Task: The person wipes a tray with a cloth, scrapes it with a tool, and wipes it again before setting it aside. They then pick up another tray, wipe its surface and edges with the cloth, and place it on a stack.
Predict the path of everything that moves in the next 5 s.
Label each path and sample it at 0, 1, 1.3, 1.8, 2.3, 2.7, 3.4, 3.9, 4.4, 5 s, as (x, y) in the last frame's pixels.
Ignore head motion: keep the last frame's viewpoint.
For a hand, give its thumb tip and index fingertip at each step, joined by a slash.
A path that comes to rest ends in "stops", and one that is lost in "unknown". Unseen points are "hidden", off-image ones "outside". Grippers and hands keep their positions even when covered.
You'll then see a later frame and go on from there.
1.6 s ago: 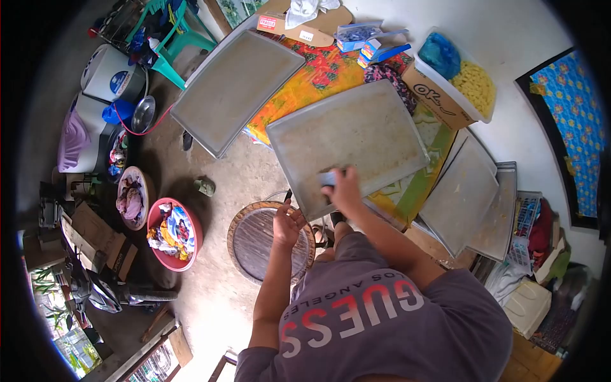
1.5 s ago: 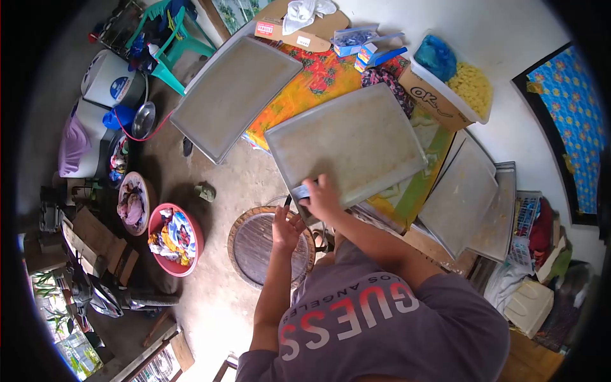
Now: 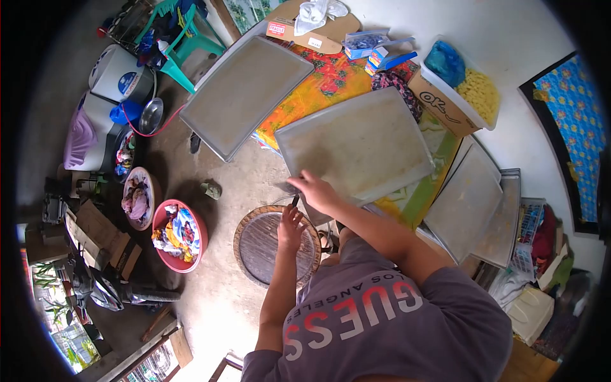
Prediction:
pink and black patterned cloth: (397, 89) (400, 85) (398, 70) (407, 105) (352, 104) (290, 126) (379, 111) (411, 134) (421, 167) (344, 190)
flat metal scraper: (286, 186) (341, 87) stops
left hand: (286, 209)/(291, 205) (300, 193)/(298, 183) (296, 198)/(293, 186) (294, 198)/(281, 180) (295, 196)/(284, 179) (295, 195)/(286, 180) (297, 178)/(288, 177) (296, 177)/(290, 182) (294, 178)/(286, 182) (270, 177)/(279, 176)
right hand: (303, 189)/(293, 179) (378, 86)/(393, 75) (402, 82)/(408, 68) (409, 109)/(418, 98) (331, 125)/(337, 111) (275, 159)/(273, 151) (368, 103)/(370, 92) (401, 133)/(407, 122) (406, 168)/(419, 158) (317, 200)/(325, 181)

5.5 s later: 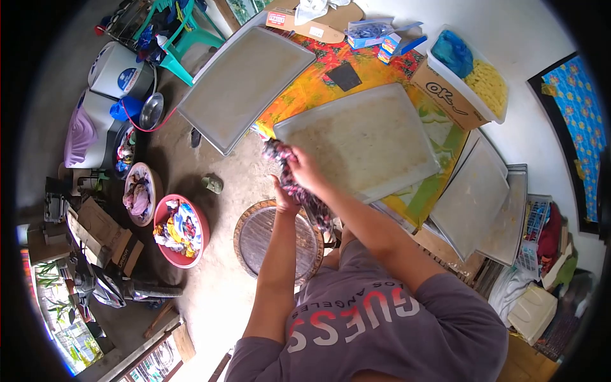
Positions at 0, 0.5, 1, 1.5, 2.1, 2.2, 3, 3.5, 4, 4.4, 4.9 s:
large rectangular metal tray: (355, 148) (367, 145) (367, 145) (367, 145) (368, 144) (368, 144) (365, 143) (368, 144) (369, 144) (373, 147) (375, 143)
pink and black patterned cloth: (296, 181) (327, 192) (272, 181) (319, 145) (357, 139) (329, 153) (417, 132) (322, 130) (329, 196) (352, 206) (389, 184)
left hand: (270, 173)/(293, 164) (270, 202)/(301, 189) (258, 191)/(271, 178) (309, 191)/(302, 176) (308, 194)/(308, 185) (296, 188)/(307, 185) (310, 194)/(303, 176) (310, 196)/(303, 179) (282, 176)/(289, 182) (309, 183)/(289, 179) (371, 195)/(350, 174)
right hand: (289, 159)/(286, 148) (322, 200)/(321, 183) (280, 180)/(274, 166) (325, 143)/(326, 126) (343, 139)/(344, 122) (317, 161)/(311, 145) (417, 113)/(427, 106) (300, 129)/(299, 112) (316, 208)/(310, 194) (355, 199)/(354, 193) (437, 126)/(437, 123)

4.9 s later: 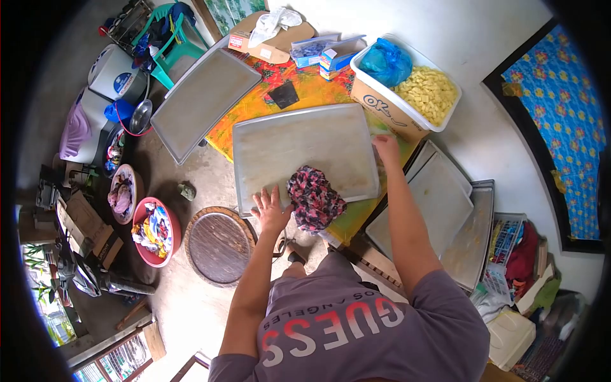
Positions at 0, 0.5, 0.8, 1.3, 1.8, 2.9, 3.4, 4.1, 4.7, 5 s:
left hand: (293, 208)/(274, 186) (294, 205)/(277, 188) (293, 205)/(277, 188) (288, 201)/(274, 188) (269, 197)/(262, 192) (315, 185)/(308, 175) (269, 171)/(279, 166) (294, 182)/(296, 176) (230, 357)/(292, 372) (238, 361)/(295, 372)
right hand: (374, 140)/(377, 137) (367, 134)/(370, 136) (366, 132)/(368, 134) (366, 132)/(368, 133) (370, 125)/(369, 132) (367, 129)/(368, 134) stops

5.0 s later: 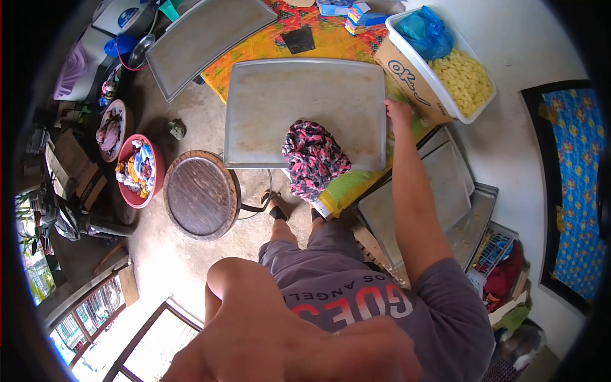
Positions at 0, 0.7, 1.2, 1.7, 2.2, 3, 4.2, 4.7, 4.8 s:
large rectangular metal tray: (305, 112) (305, 112) (305, 113) (306, 113) (301, 111) (298, 103) stops
pink and black patterned cloth: (314, 158) (314, 158) (314, 158) (314, 158) (314, 158) (314, 158) (380, 115) (380, 170) (381, 158)
right hand: (385, 101)/(385, 103) (384, 100)/(386, 104) (385, 102)/(386, 106) (384, 99)/(386, 104) (381, 93)/(391, 100) (316, 131)/(331, 111) (378, 107)/(380, 97) (383, 166)/(384, 149) (384, 154)/(384, 140)

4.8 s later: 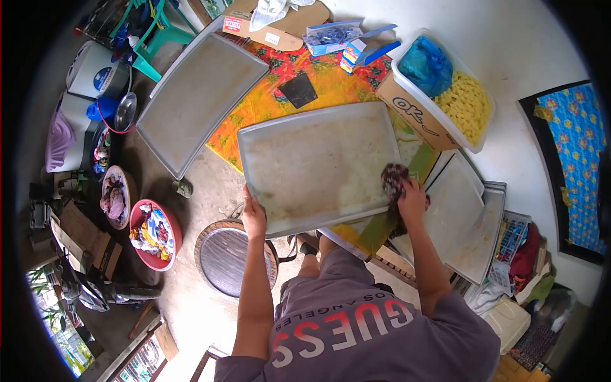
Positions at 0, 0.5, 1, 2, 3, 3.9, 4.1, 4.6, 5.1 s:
large rectangular metal tray: (321, 167) (319, 170) (313, 173) (318, 178) (309, 174) (320, 176) (323, 177) (332, 183) (297, 129)
pink and black patterned cloth: (400, 191) (331, 140) (276, 166) (353, 196) (365, 130) (271, 209) (332, 189) (438, 188) (275, 137)
left hand: (255, 199)/(246, 186) (253, 199)/(245, 188) (231, 193)/(251, 190) (243, 220)/(255, 214) (262, 228)/(252, 209) (258, 226)/(244, 213) (280, 247)/(281, 226) (232, 247)/(243, 232) (236, 137)/(228, 127)
right hand: (406, 193)/(403, 179) (302, 135)/(308, 116) (249, 177)/(243, 161) (342, 204)/(353, 189) (351, 118)/(363, 103) (273, 204)/(266, 193) (340, 188)/(340, 175) (474, 206)/(492, 192) (256, 158)/(280, 124)

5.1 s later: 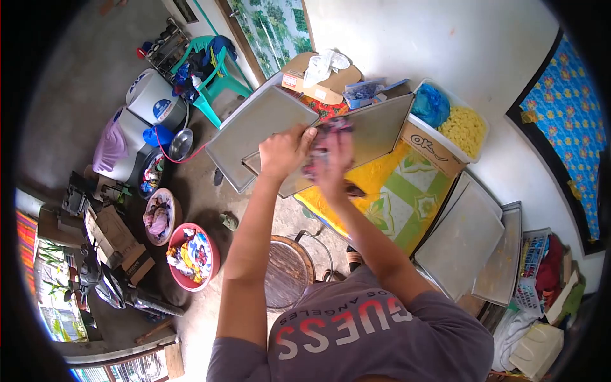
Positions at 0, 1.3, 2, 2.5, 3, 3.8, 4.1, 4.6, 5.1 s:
large rectangular metal tray: (342, 141) (333, 135) (330, 137) (328, 136) stops
pink and black patterned cloth: (327, 150) (306, 194) (342, 160) (323, 166) (338, 158) (358, 121) (381, 115) (369, 158) (283, 199)
left hand: (310, 133)/(304, 132) (306, 124)/(296, 129) (303, 123)/(294, 121) stops
right hand: (317, 155)/(333, 133) (311, 184)/(323, 182) (346, 151)/(358, 149) (326, 156)/(337, 152) (337, 144)/(349, 144) (366, 101)/(378, 90) (388, 99)/(399, 90) (380, 148)/(382, 149) (276, 199)/(279, 201)

